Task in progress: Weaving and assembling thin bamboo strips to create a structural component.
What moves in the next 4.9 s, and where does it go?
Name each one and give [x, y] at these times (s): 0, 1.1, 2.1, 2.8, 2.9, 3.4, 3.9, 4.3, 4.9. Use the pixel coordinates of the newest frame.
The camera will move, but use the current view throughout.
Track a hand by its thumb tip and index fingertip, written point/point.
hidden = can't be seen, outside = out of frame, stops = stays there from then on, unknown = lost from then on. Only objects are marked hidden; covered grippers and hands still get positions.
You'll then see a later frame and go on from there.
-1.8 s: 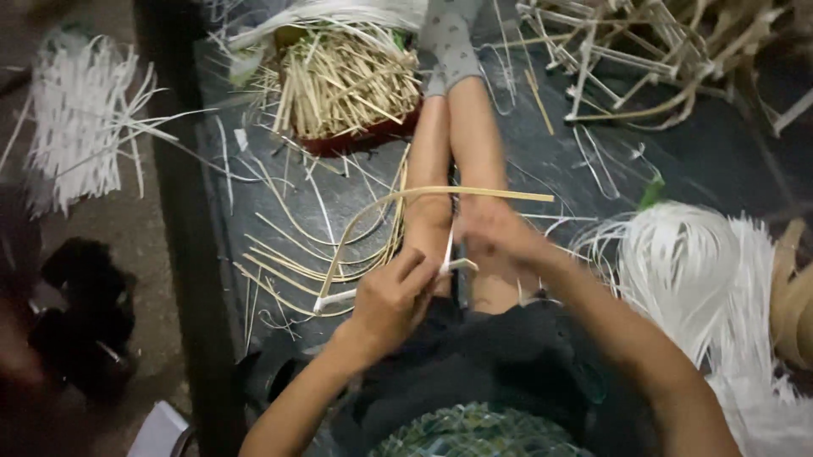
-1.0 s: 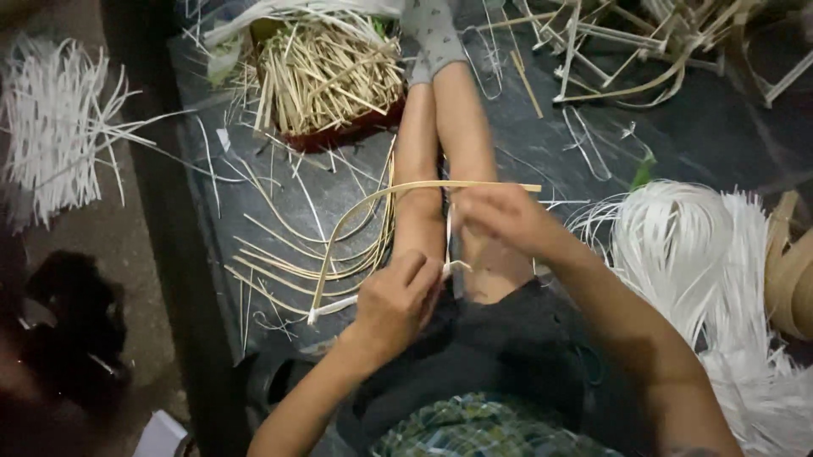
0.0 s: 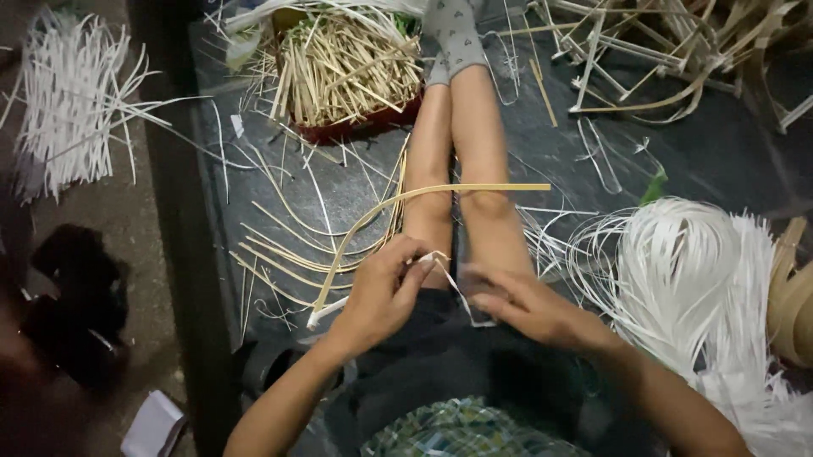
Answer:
curved bamboo frame with white-wrapped crossbar: [384, 203] [385, 206] [406, 226] [391, 195] [373, 215] [337, 285] [329, 314] [321, 362] [343, 430]
white binding strip: [457, 289] [467, 306] [549, 230] hidden hidden hidden hidden [501, 311] [491, 336]
left hand: [426, 260]/[427, 253] [431, 279]/[436, 272] [495, 189]/[497, 165] [480, 154]/[485, 146] [470, 185]/[477, 179] [444, 255]/[447, 243] [443, 271]/[448, 262] [457, 306]/[460, 289] [477, 312]/[480, 320]
right hand: [474, 304]/[459, 277] [481, 335]/[489, 351] [552, 255]/[547, 247] [515, 228]/[507, 216] [509, 229]/[502, 218] [473, 234]/[462, 227] [481, 293]/[473, 285] [481, 289]/[474, 276] [484, 283]/[475, 286]

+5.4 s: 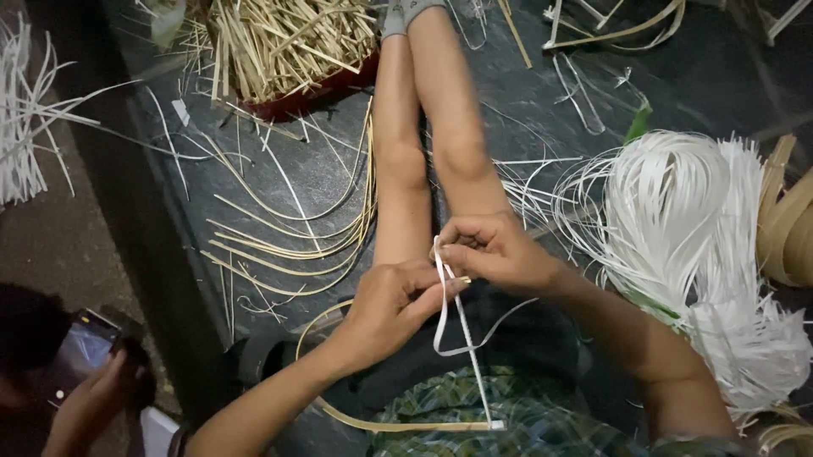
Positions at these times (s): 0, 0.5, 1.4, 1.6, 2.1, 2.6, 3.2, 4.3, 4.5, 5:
curved bamboo frame with white-wrapped crossbar: [302, 362] [298, 356] [294, 361] [288, 364] [286, 370] [286, 375] [283, 376] [439, 263] [442, 282] [349, 385]
white binding strip: [442, 317] [446, 319] [477, 246] [503, 248] [456, 301] [453, 291] [456, 253] hidden hidden [491, 230]
left hand: [454, 289]/[455, 286] [450, 299]/[456, 284] [446, 283]/[443, 274] [448, 288]/[444, 279] [430, 302]/[445, 277] [427, 312]/[440, 289] [430, 314]/[448, 280] [415, 221]/[428, 196] [400, 215]/[409, 196] [338, 198]/[344, 182]
right hand: [445, 253]/[439, 255] [452, 255]/[445, 253] [502, 223]/[499, 226] [547, 206]/[552, 219] [478, 312]/[472, 311] [470, 282]/[469, 295] [463, 230]/[461, 256] [446, 209]/[439, 200] [451, 227]/[436, 217] [621, 288]/[602, 284]

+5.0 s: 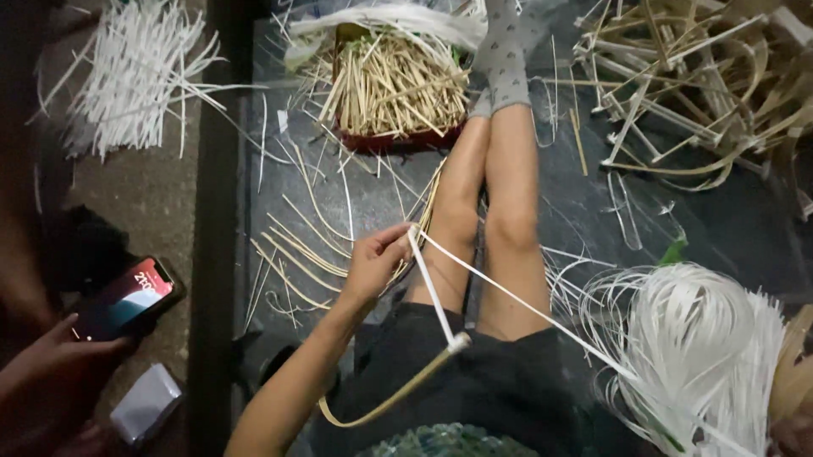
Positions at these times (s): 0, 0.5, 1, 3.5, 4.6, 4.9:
curved bamboo frame with white-wrapped crossbar: [362, 419] [331, 454] [326, 449] hidden [332, 294] [355, 296]
white binding strip: [533, 311] [502, 305] [501, 294] hidden [468, 254] [434, 275]
left hand: [407, 240]/[414, 228] [457, 285]/[469, 276] [465, 295]/[479, 288] unknown
right hand: [654, 405]/[634, 396] [501, 295]/[500, 284] [492, 298]/[493, 290] [332, 254]/[330, 248] [517, 261]/[504, 252] [466, 338]/[462, 333]

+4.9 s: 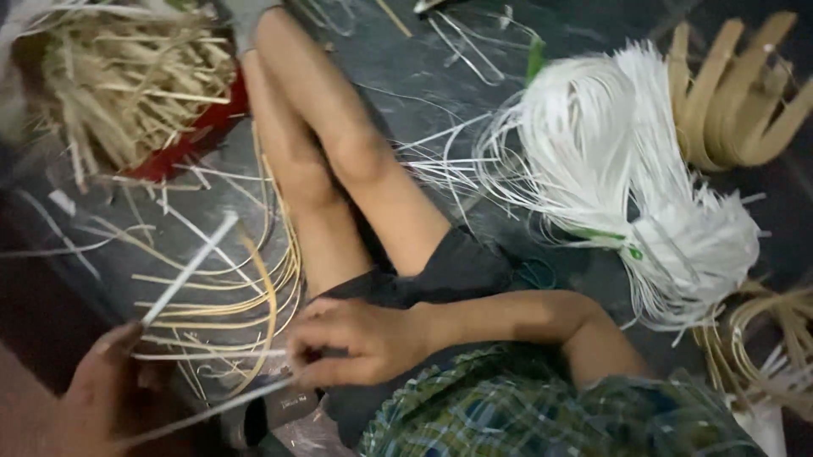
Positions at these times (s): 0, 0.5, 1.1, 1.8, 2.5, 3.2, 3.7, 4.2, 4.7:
curved bamboo frame with white-wrapped crossbar: [269, 298] [235, 289] [179, 272] [210, 163] [59, 319] stops
white binding strip: [222, 355] [304, 344] [388, 234] [383, 227] hidden hidden hidden hidden hidden
green-handled scissors: [533, 273] [533, 273] [507, 259] [447, 318] [493, 213] hidden hidden hidden hidden
long curved bamboo strip: hidden hidden hidden hidden hidden [170, 197] [123, 343] [85, 322] [113, 320]
short bamboo stick: hidden hidden hidden hidden hidden hidden hidden [98, 160] [110, 199]
right hand: [308, 388]/[308, 376] [344, 398]/[342, 385] [517, 272]/[521, 248] [456, 327]/[428, 308] [489, 223]/[499, 204] [381, 182]/[373, 167] [216, 265]/[205, 263] [132, 156]/[122, 146] [127, 156]/[133, 163]

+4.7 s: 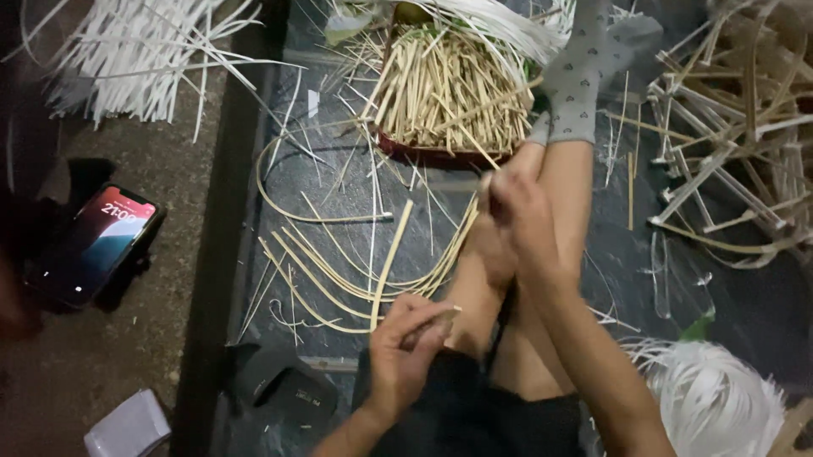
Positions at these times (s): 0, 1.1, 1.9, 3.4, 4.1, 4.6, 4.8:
long curved bamboo strip: [387, 260] [428, 302] [544, 287] [458, 297] [389, 284] [421, 326] [424, 323]
short bamboo stick: [451, 185] [483, 320] [529, 419] [482, 374] [513, 413] [535, 441] [535, 442]
white binding strip: hidden hidden hidden [520, 286] [521, 375] [520, 399] [519, 395]
left hand: [444, 326]/[450, 306] [497, 393]/[504, 380] [510, 406]/[515, 398] [473, 385]/[484, 369] [452, 356]/[462, 343] [517, 442]/[536, 433] [516, 445]/[537, 439]
right hand: [499, 181]/[492, 185] [507, 389]/[512, 375] [555, 436]/[567, 419] [499, 388]/[496, 325] [685, 424]/[696, 414] [517, 373]/[507, 366] [518, 355]/[510, 351]

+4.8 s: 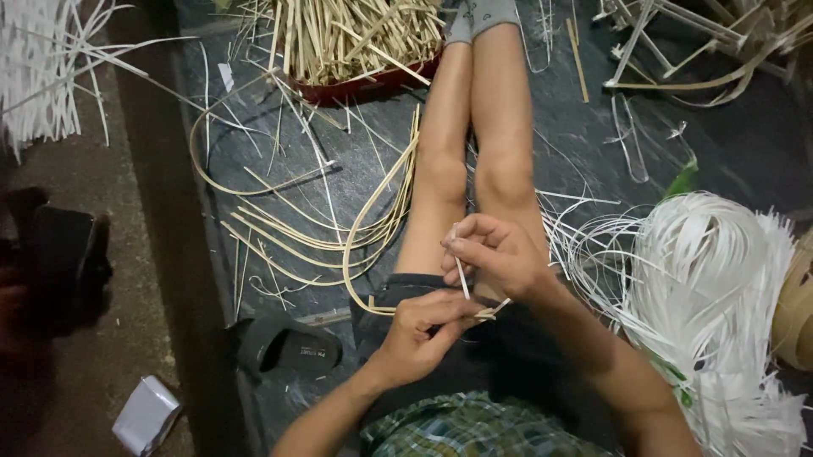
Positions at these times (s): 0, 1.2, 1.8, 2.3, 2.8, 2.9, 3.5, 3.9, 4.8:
long curved bamboo strip: [352, 235] [356, 234] [348, 179] [359, 183] [371, 188] [374, 189] [356, 236] [343, 228] [313, 212]
short bamboo stick: [480, 315] [429, 262] hidden hidden hidden hidden [431, 261] [452, 259] [462, 268]
white binding strip: [462, 279] [529, 244] [562, 248] [567, 235] [561, 236] [554, 235] [441, 246] [461, 273] [467, 286]
left hand: [464, 322]/[480, 312] [430, 274]/[433, 257] [415, 248]/[419, 237] unknown
right hand: [457, 245]/[451, 244] [453, 264]/[450, 259] [464, 267]/[466, 253] [456, 243]/[457, 236] [461, 253]/[458, 239] [462, 256]/[452, 236] [441, 241]/[464, 235] [455, 295]/[471, 304] [477, 301]/[463, 304]

